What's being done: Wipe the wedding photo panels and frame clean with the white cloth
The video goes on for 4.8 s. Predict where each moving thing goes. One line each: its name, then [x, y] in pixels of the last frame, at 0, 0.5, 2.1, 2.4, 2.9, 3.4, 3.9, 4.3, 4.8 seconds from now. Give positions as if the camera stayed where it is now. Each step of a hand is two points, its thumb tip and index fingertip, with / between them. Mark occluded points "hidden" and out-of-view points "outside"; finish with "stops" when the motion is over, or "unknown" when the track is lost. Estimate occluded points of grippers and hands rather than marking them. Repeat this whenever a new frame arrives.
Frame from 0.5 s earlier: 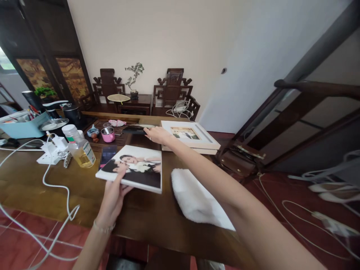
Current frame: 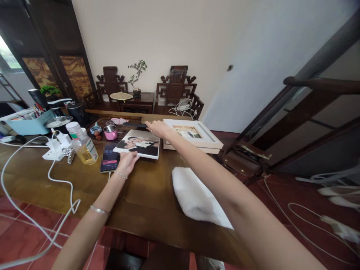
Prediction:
white close-up wedding photo panel: [139, 143] [144, 138] [151, 136] stops
dark wedding photo panel: [137, 124] [137, 125] hidden [146, 198] [156, 200] [167, 203] [169, 188] [169, 188] [169, 184]
white cloth: [196, 197] [196, 197] [209, 193] [249, 191] [307, 207] [254, 166] [207, 189] [207, 187] [199, 177]
left hand: [138, 151]/[133, 146] [143, 144]/[144, 146] unknown
right hand: [146, 130]/[147, 125] [150, 128]/[146, 125] [212, 209]/[201, 205] [247, 193]/[244, 183] [325, 187]/[322, 180] [260, 191]/[261, 200] [219, 215]/[203, 213] [216, 214]/[203, 212] [204, 197]/[188, 191]

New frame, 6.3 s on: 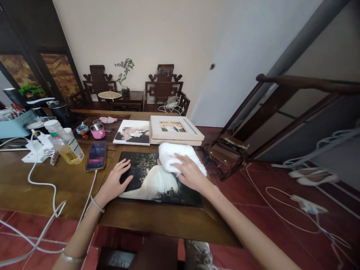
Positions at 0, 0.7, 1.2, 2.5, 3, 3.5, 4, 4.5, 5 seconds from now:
white cloth: [180, 158] [181, 160] [182, 160] [182, 181] [191, 189] [178, 159] [174, 199] [178, 163] [184, 172]
right hand: [183, 174]/[170, 167] [185, 178]/[172, 172] [185, 178]/[172, 173] [190, 204]/[174, 199] [199, 217]/[185, 214] [175, 174]/[168, 172] [179, 227]/[167, 225] [175, 180]/[168, 176] [185, 189]/[178, 188]

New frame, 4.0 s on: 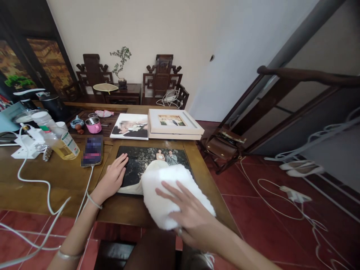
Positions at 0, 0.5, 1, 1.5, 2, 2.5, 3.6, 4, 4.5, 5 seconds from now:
white cloth: [173, 194] [176, 157] [183, 166] [189, 183] [179, 157] [174, 187] [164, 150] [154, 191] [155, 153] [183, 164]
right hand: [178, 222]/[165, 219] [174, 174]/[166, 171] [184, 183]/[177, 182] [193, 208]/[184, 207] [178, 172]/[170, 169] [178, 212]/[167, 210] [156, 162]/[151, 157] [153, 217]/[139, 210] [146, 169]/[139, 163] [170, 175]/[164, 170]

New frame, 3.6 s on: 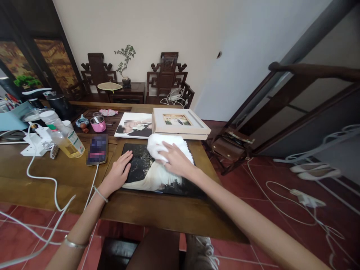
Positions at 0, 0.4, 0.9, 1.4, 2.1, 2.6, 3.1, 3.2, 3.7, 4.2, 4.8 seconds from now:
white cloth: [169, 149] [159, 191] [160, 153] [189, 164] [167, 165] [146, 146] [191, 178] [188, 194] [185, 152] [186, 173] [195, 197]
right hand: [161, 162]/[155, 157] [157, 217]/[144, 209] [150, 169]/[143, 162] [175, 175]/[169, 170] [163, 181]/[157, 178] [138, 152]/[138, 153] [194, 198]/[186, 197] [202, 215]/[187, 213] [188, 168]/[174, 163] [202, 192]/[182, 190] [211, 221]/[188, 219]

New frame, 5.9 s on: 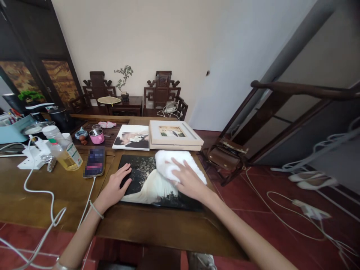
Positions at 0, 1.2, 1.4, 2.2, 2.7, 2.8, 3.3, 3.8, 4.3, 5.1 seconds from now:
white cloth: [178, 167] [163, 209] [164, 179] [165, 174] [159, 180] [153, 185] [180, 171] [180, 167] [155, 183] [159, 188]
right hand: [177, 181]/[171, 182] [158, 239]/[147, 229] [162, 201]/[152, 194] [163, 193]/[153, 188] [161, 204]/[152, 201] [159, 209]/[150, 206] [168, 183]/[163, 178] [171, 177]/[168, 174] [160, 210]/[149, 206] [159, 218]/[149, 212]

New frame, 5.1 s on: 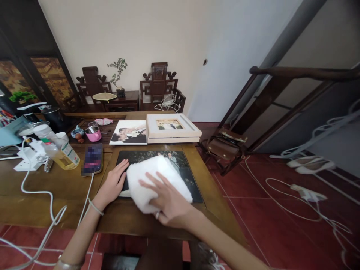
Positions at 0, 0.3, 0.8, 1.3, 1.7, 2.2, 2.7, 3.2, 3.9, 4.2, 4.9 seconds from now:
white cloth: [157, 182] [182, 180] [162, 181] [153, 174] [163, 160] [142, 192] [134, 153] [185, 157] [180, 153] [189, 185] [183, 163]
left hand: [126, 173]/[132, 164] [127, 172]/[132, 163] [126, 173]/[132, 164] [126, 173]/[131, 164] [126, 173]/[131, 164] [117, 166]/[122, 156] [128, 175]/[132, 167] stops
right hand: [158, 211]/[148, 206] [179, 199]/[171, 198] [161, 205]/[151, 201] [147, 199]/[140, 193] [154, 173]/[149, 168] [138, 223]/[128, 216] [124, 159]/[125, 159] [176, 167]/[174, 167] [172, 158]/[172, 159] [188, 206]/[179, 207] [177, 177]/[171, 176]

